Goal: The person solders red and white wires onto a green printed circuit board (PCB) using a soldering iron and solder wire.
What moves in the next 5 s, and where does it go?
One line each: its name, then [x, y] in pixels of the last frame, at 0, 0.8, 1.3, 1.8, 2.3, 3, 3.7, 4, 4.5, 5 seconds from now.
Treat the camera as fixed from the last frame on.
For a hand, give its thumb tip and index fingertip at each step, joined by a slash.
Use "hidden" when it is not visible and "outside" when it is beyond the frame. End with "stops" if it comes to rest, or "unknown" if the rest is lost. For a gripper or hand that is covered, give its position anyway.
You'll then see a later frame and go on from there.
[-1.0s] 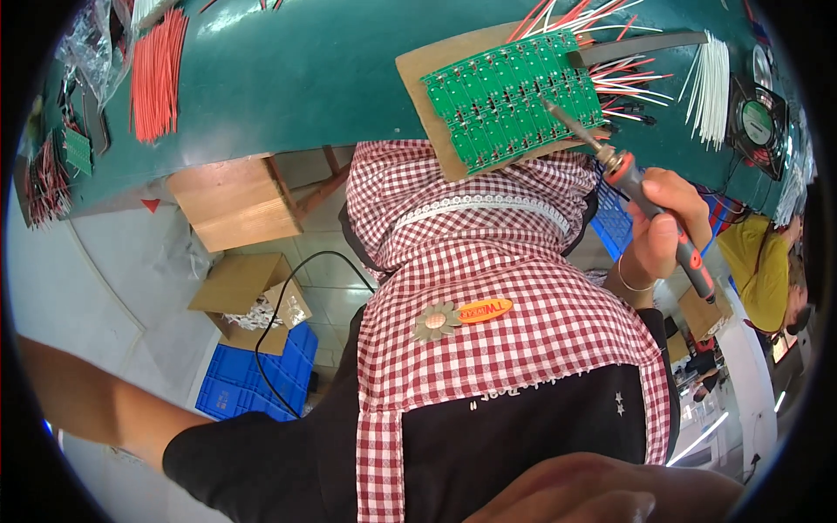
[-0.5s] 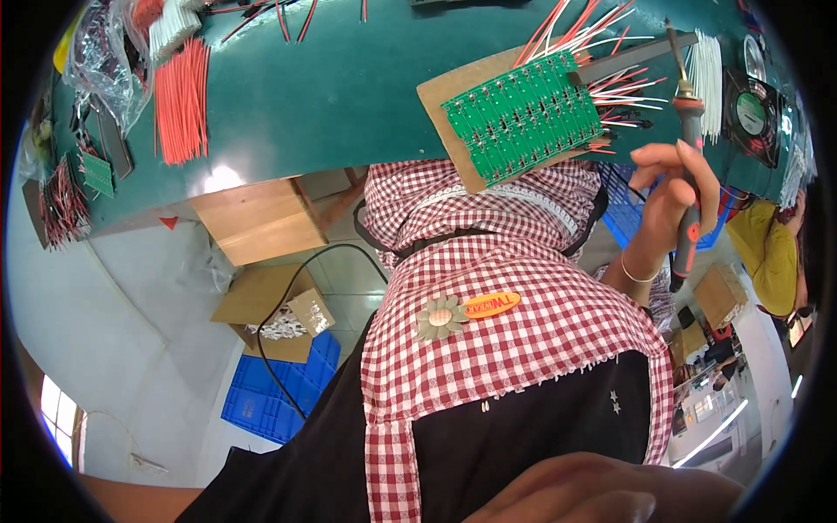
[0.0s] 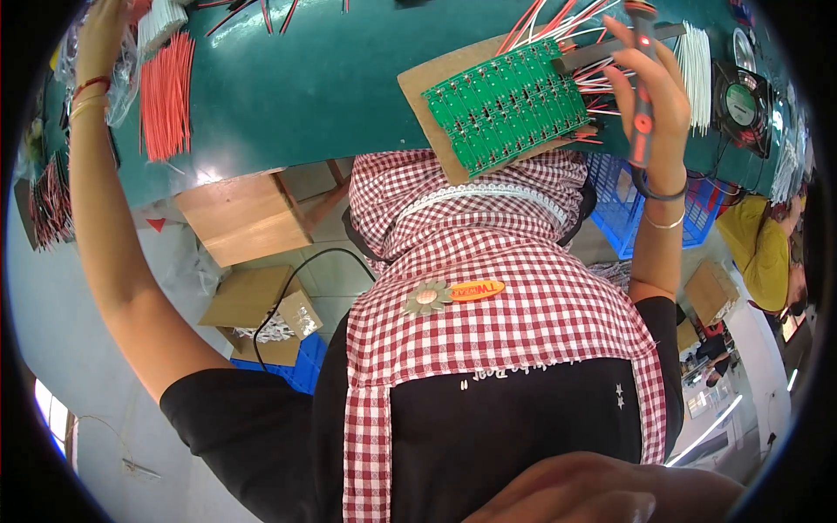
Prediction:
gray and red soldering iron: [643, 50] [647, 15] outside [538, 96] [537, 87] [551, 72] [625, 178] [622, 175] [666, 128] [596, 116]
green circuit board with red and white wires: [507, 106] [510, 100] [474, 123] [469, 125] [474, 108] [487, 89] [501, 96] [499, 96] [487, 80] [491, 80]
brown cardboard sheet: [492, 107] [492, 104] [476, 116] stops
dark flat metal bar: [617, 47] [651, 22] [665, 11] [668, 17] [668, 17] [668, 17] [668, 17] [668, 17] hidden hidden
right hand: [613, 64]/[619, 49] outside outside [503, 166]/[524, 112] [492, 153]/[514, 92] [497, 138]/[528, 69] [649, 211]/[630, 170] [643, 196]/[625, 162] [683, 201]/[653, 127] [562, 129]/[582, 117]

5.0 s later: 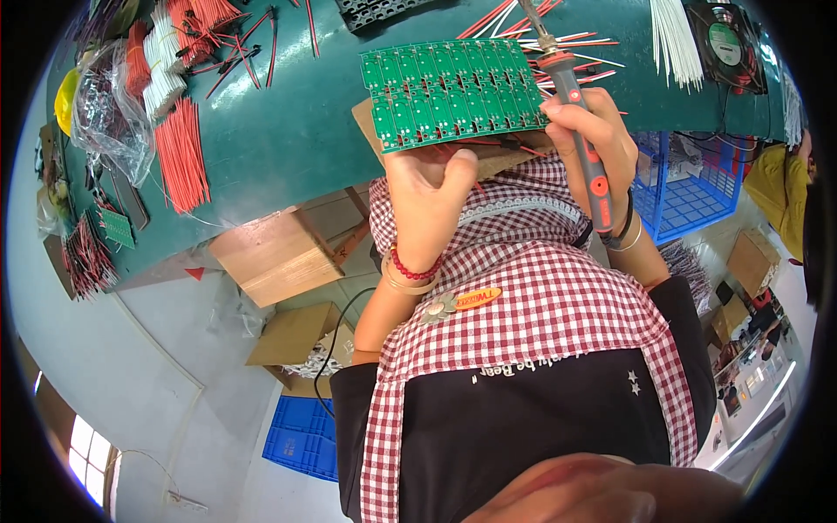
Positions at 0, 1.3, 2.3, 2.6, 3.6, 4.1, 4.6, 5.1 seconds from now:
gray and red soldering iron: [573, 102] [547, 109] [529, 109] [528, 107] [526, 114] [524, 116] [609, 191] [597, 195]
green circuit board with red and white wires: [454, 93] [448, 95] [437, 91] [437, 90] [436, 92] [438, 91] [446, 92] [449, 91]
left hand: [467, 146]/[435, 109] [492, 129]/[422, 102] [479, 128]/[408, 94] [479, 128]/[409, 93] [477, 130]/[409, 94] [469, 130]/[399, 99] [476, 134]/[400, 104] [483, 135]/[406, 107]
right hand: [544, 124]/[554, 106] [521, 134]/[521, 118] [519, 133]/[514, 119] [517, 131]/[512, 118] [515, 147]/[505, 125] [516, 151]/[505, 129] [627, 228]/[608, 181] [625, 224]/[595, 177]

